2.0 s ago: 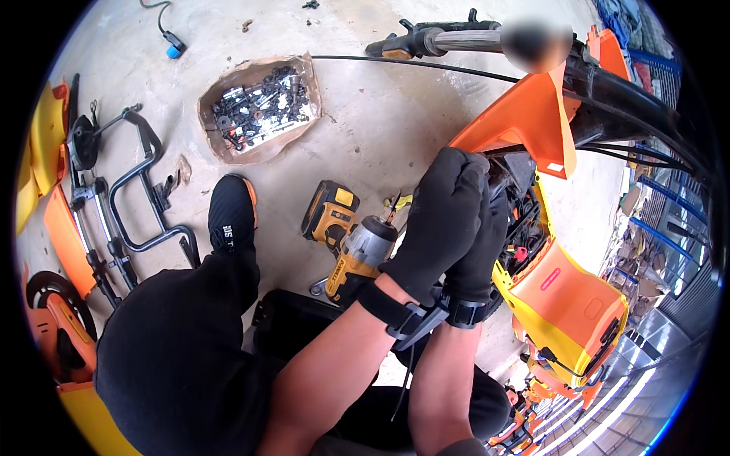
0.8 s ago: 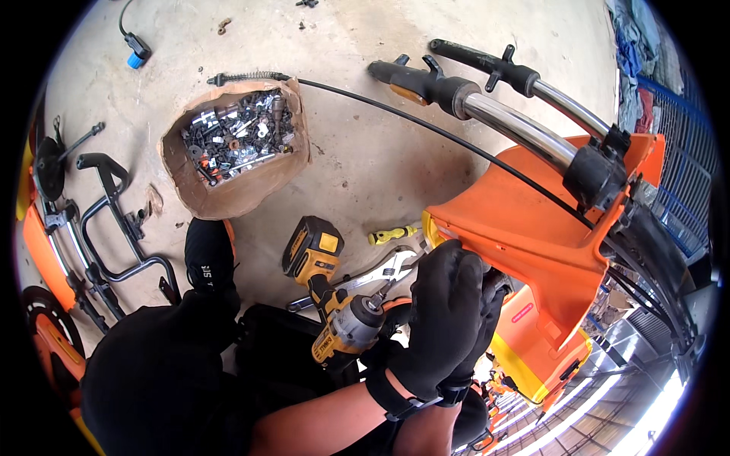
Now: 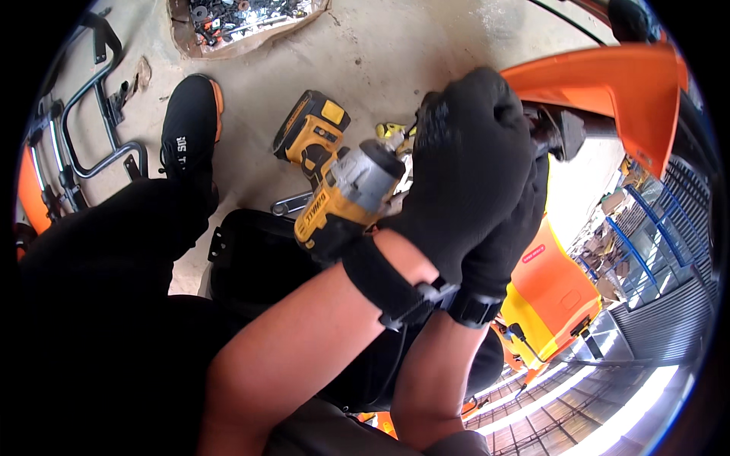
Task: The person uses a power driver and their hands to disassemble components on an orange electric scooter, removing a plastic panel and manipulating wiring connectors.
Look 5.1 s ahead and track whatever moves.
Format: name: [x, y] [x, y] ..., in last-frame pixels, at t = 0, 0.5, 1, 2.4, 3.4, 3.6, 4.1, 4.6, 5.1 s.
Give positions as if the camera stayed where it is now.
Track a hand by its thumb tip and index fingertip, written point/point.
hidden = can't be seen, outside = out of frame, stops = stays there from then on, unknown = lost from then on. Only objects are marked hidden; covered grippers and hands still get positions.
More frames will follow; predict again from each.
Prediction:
left hand: [511, 101]/[504, 107] [526, 114]/[518, 117] [528, 125]/[529, 124] [539, 126]/[525, 135] [525, 123]/[511, 138] [531, 121]/[511, 139] [533, 119]/[506, 140] [530, 118]/[517, 135] [532, 111]/[524, 117]
right hand: [501, 159]/[516, 130] [528, 158]/[524, 144] [534, 169]/[531, 151] [520, 174]/[522, 153] [513, 166]/[519, 150] [513, 165]/[519, 148] [513, 165]/[518, 148] [529, 171]/[519, 151] [458, 177]/[452, 160]

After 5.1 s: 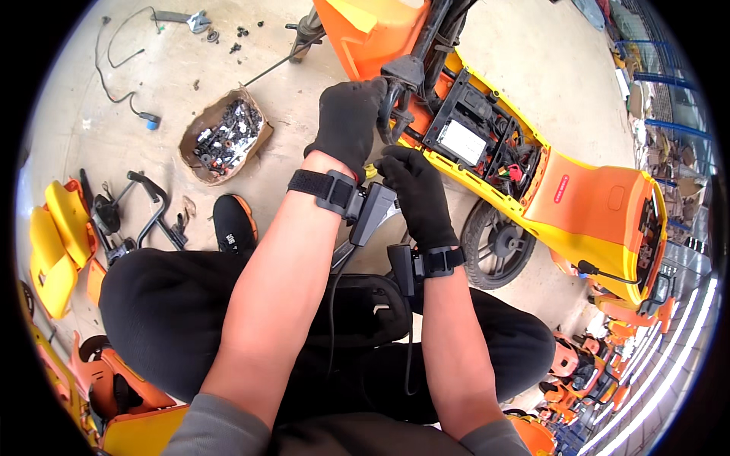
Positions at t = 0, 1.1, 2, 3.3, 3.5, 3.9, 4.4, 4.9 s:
left hand: [384, 84]/[391, 91] [364, 82]/[378, 82] [386, 116]/[384, 85] [395, 127]/[391, 88] [393, 123]/[393, 93] [393, 118]/[395, 99] [371, 113]/[365, 78] [364, 104]/[358, 79]
right hand: [390, 163]/[387, 157] [396, 180]/[390, 174] [390, 105]/[388, 111] [370, 104]/[368, 104] [370, 112]/[366, 111] [376, 115]/[369, 115] [409, 160]/[399, 163] [419, 136]/[413, 135]

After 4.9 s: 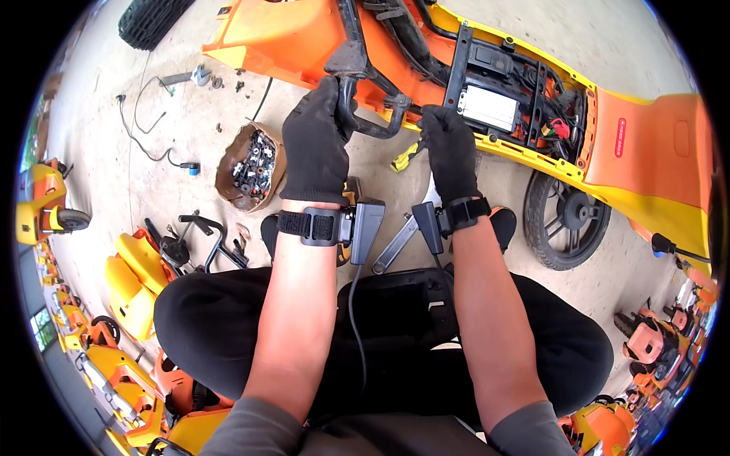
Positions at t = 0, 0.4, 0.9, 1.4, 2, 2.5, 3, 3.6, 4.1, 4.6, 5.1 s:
yellow and black DeWalt impact driver: [346, 245] [346, 245] [346, 245] [346, 245] [346, 245] [346, 245] [346, 245] [346, 245] [346, 245] [346, 245] [334, 207]
left hand: [342, 105]/[332, 82] [355, 112]/[348, 84] [353, 118]/[350, 94] [359, 115]/[353, 91] [358, 107]/[353, 84] [361, 105]/[357, 81] [344, 89]/[345, 82] [345, 104]/[340, 75] [352, 110]/[350, 79] [358, 108]/[349, 75] [297, 119]/[302, 92]
right hand: [426, 115]/[423, 116] [415, 105]/[416, 104] [418, 109]/[421, 112] [427, 111]/[423, 127] [404, 178]/[404, 181] [385, 199]/[389, 198] [381, 250]/[388, 247] [395, 255]/[397, 253] [395, 248]/[401, 249] [390, 245]/[396, 246] [354, 227]/[354, 192]

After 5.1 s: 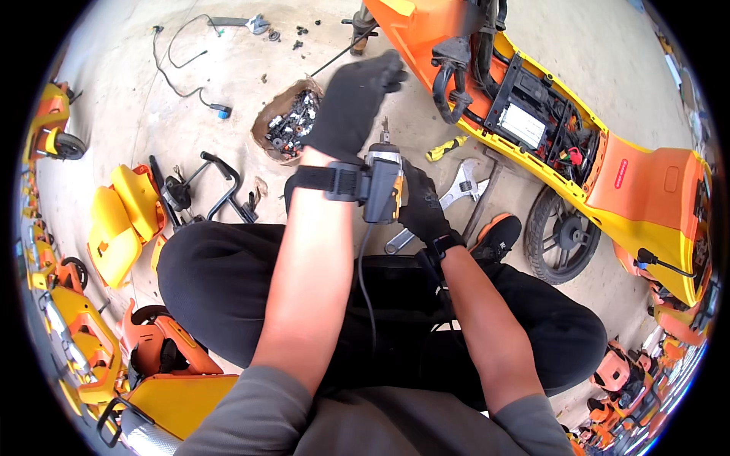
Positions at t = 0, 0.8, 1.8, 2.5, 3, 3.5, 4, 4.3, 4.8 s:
yellow and black DeWalt impact driver: [389, 171] [410, 151] [406, 104] [412, 94] [416, 91] [420, 87] [426, 85] [418, 87] [427, 86]
left hand: [399, 81]/[407, 62] [428, 162]/[395, 133] [426, 140]/[393, 115] [426, 142]/[391, 108] [425, 138]/[389, 106] [426, 137]/[389, 106] [433, 137]/[395, 108] [431, 133]/[386, 104] [435, 115]/[399, 77]
right hand: [391, 199]/[399, 167] [397, 151]/[390, 133] [394, 140]/[399, 121] [418, 138]/[397, 121] [408, 137]/[394, 122] [409, 134]/[392, 119] [404, 136]/[388, 122] [405, 140]/[390, 126] [412, 140]/[396, 123]

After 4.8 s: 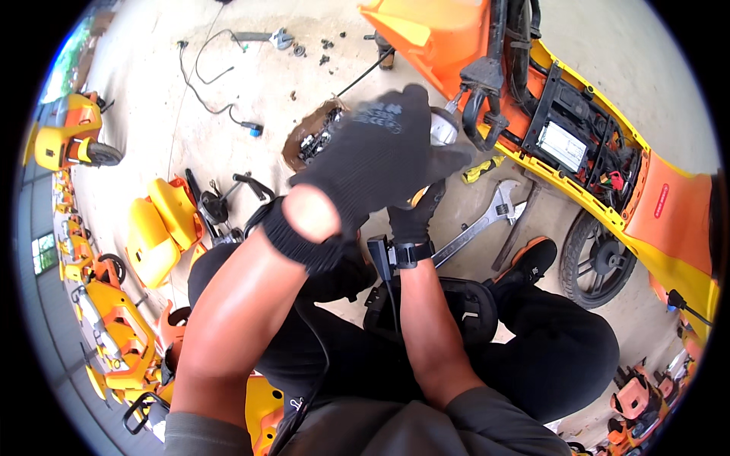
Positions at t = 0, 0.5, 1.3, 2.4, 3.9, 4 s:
yellow and black DeWalt impact driver: [440, 132] [409, 160] [404, 167] [403, 170] [451, 177] [452, 178]
left hand: [455, 155]/[416, 109] outside outside outside [478, 205]/[435, 162] [478, 205]/[435, 162]
right hand: [438, 167]/[421, 149] [442, 166]/[416, 137] [437, 170]/[408, 148] [434, 166]/[418, 154] [474, 189]/[437, 157] [474, 188]/[436, 157]

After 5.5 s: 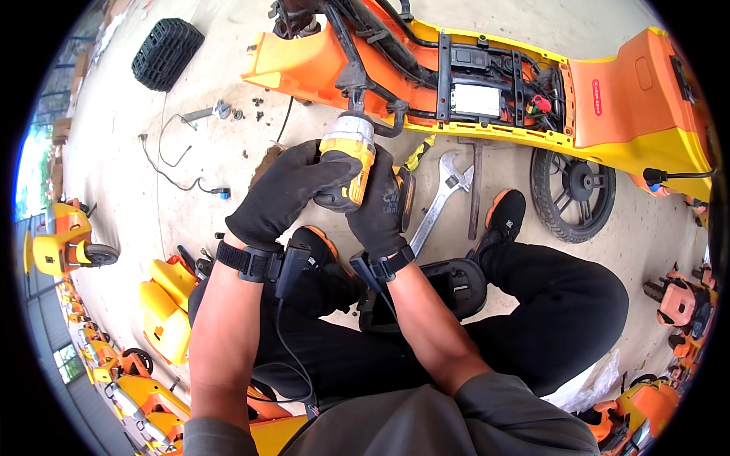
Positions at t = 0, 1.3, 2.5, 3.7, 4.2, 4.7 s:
yellow and black DeWalt impact driver: [348, 157] [352, 150] [360, 160] [370, 147] [367, 148] [365, 151]
left hand: [348, 165]/[347, 162] [347, 166]/[346, 152] [378, 173]/[358, 174] [380, 174]/[345, 149] [376, 174]/[343, 154] [370, 177]/[341, 161]
right hand: [341, 177]/[368, 149] [355, 182]/[375, 150] [349, 186]/[371, 158] [337, 173]/[334, 155] [345, 175]/[339, 155] [377, 164]/[350, 153]

